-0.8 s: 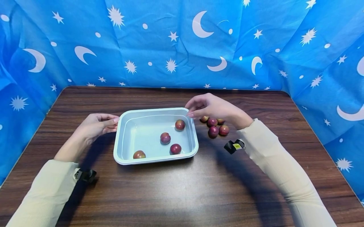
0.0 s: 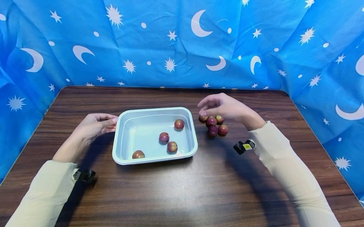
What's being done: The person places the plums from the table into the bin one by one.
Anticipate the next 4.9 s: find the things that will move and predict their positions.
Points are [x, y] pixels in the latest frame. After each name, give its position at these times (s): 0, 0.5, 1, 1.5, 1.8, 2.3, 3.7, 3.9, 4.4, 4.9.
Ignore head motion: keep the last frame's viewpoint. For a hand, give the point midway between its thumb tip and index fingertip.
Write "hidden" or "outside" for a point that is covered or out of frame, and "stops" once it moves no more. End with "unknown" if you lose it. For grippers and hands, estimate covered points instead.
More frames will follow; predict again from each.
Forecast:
right hand: [198, 110] [208, 110] [218, 111] [224, 115] [226, 118] [227, 121] [224, 126] stops

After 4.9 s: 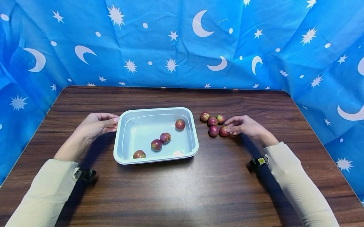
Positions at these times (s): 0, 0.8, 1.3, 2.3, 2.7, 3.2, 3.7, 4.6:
red-orange plum: [225, 131] [228, 127] [228, 120] [219, 111] [214, 108] [205, 104] [195, 104] [181, 116]
right hand: [225, 128] [228, 123] [229, 116] [220, 106] [213, 103] [203, 100] [194, 99] [179, 112]

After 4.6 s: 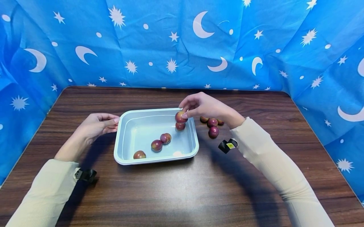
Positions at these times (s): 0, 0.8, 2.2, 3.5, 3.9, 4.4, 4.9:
red-orange plum: [181, 117] [179, 135] stops
right hand: [179, 112] [181, 114] [202, 108] [224, 108] [225, 111] [224, 114] [222, 116]

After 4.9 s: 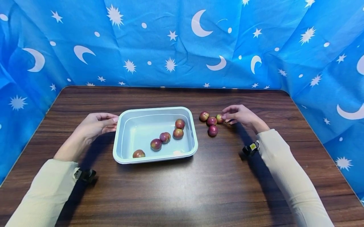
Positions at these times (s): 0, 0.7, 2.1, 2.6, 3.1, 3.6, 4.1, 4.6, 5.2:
yellow-red plum: [220, 119] [220, 119] [224, 114] [224, 109] [220, 106] [214, 103] [203, 103] [193, 109] [184, 119]
right hand: [221, 115] [221, 115] [225, 110] [225, 105] [220, 102] [213, 99] [203, 98] [191, 103] [182, 114]

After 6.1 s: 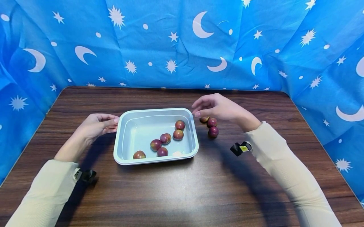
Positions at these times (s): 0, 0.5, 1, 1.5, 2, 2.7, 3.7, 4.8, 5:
right hand: [192, 111] [201, 110] [211, 112] [216, 119] [213, 126] [214, 128] stops

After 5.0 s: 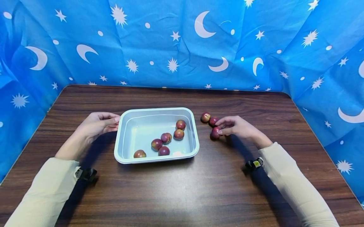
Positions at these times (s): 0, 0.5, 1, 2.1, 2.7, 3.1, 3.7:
dark red plum: [216, 132] [218, 129] [215, 122] [207, 110] [196, 105] [190, 107] [178, 117]
right hand: [216, 129] [216, 126] [215, 119] [205, 105] [194, 100] [187, 103] [176, 112]

